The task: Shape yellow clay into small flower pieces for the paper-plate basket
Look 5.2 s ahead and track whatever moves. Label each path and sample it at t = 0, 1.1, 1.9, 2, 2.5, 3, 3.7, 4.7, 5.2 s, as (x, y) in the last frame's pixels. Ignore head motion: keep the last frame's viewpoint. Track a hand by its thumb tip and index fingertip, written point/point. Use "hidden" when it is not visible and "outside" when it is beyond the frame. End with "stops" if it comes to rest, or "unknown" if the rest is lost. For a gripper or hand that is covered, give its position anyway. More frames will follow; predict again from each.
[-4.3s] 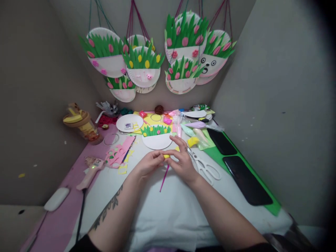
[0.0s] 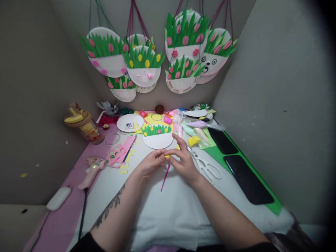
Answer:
small yellow clay piece: (167, 157) (168, 157) (168, 157) (168, 156) (167, 152) (167, 152) (166, 153) (160, 145) (158, 145)
right hand: (168, 157)/(164, 155) (168, 157)/(164, 154) (168, 158)/(164, 156) (168, 158)/(164, 155) (166, 156)/(166, 149) (163, 158)/(164, 148) (162, 158)/(163, 149) (223, 163)/(233, 155) (234, 168)/(247, 160)

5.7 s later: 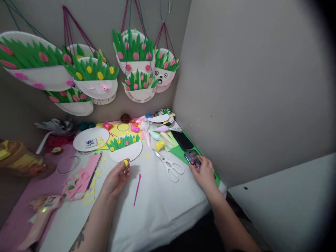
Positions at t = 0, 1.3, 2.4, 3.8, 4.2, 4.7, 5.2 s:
small yellow clay piece: (126, 163) (136, 167) (139, 171) stops
left hand: (126, 162)/(129, 160) (137, 166)/(135, 163) (139, 169)/(136, 161) (137, 171)/(134, 162) stops
right hand: (191, 165)/(198, 157) (137, 170)/(134, 161) (135, 176)/(134, 168) (138, 176)/(133, 170) (138, 175)/(133, 170) (136, 175)/(137, 168) (136, 177)/(137, 167)

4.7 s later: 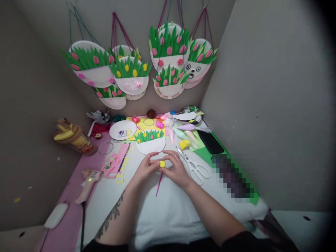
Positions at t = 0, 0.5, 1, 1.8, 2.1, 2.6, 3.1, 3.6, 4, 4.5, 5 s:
small yellow clay piece: (163, 164) (163, 164) (162, 164) (163, 162) (164, 162) (158, 158) (152, 158) (151, 154) (151, 154) (151, 155) (153, 157)
left hand: (160, 162)/(158, 154) (161, 163)/(159, 154) (161, 164)/(161, 154) (162, 162)/(162, 153) (163, 162)/(165, 156) (157, 156)/(157, 155) (154, 156)/(152, 154) (152, 155)/(152, 150) (152, 155)/(153, 149) (152, 155)/(153, 152) (153, 155)/(154, 152)
right hand: (161, 167)/(162, 161) (160, 169)/(162, 160) (161, 167)/(160, 160) (163, 164)/(161, 160) (164, 164)/(161, 159) (232, 169)/(234, 161) (238, 170)/(235, 160) (234, 172)/(230, 161) (233, 172)/(229, 160) (235, 173)/(231, 160) (232, 169)/(229, 157)

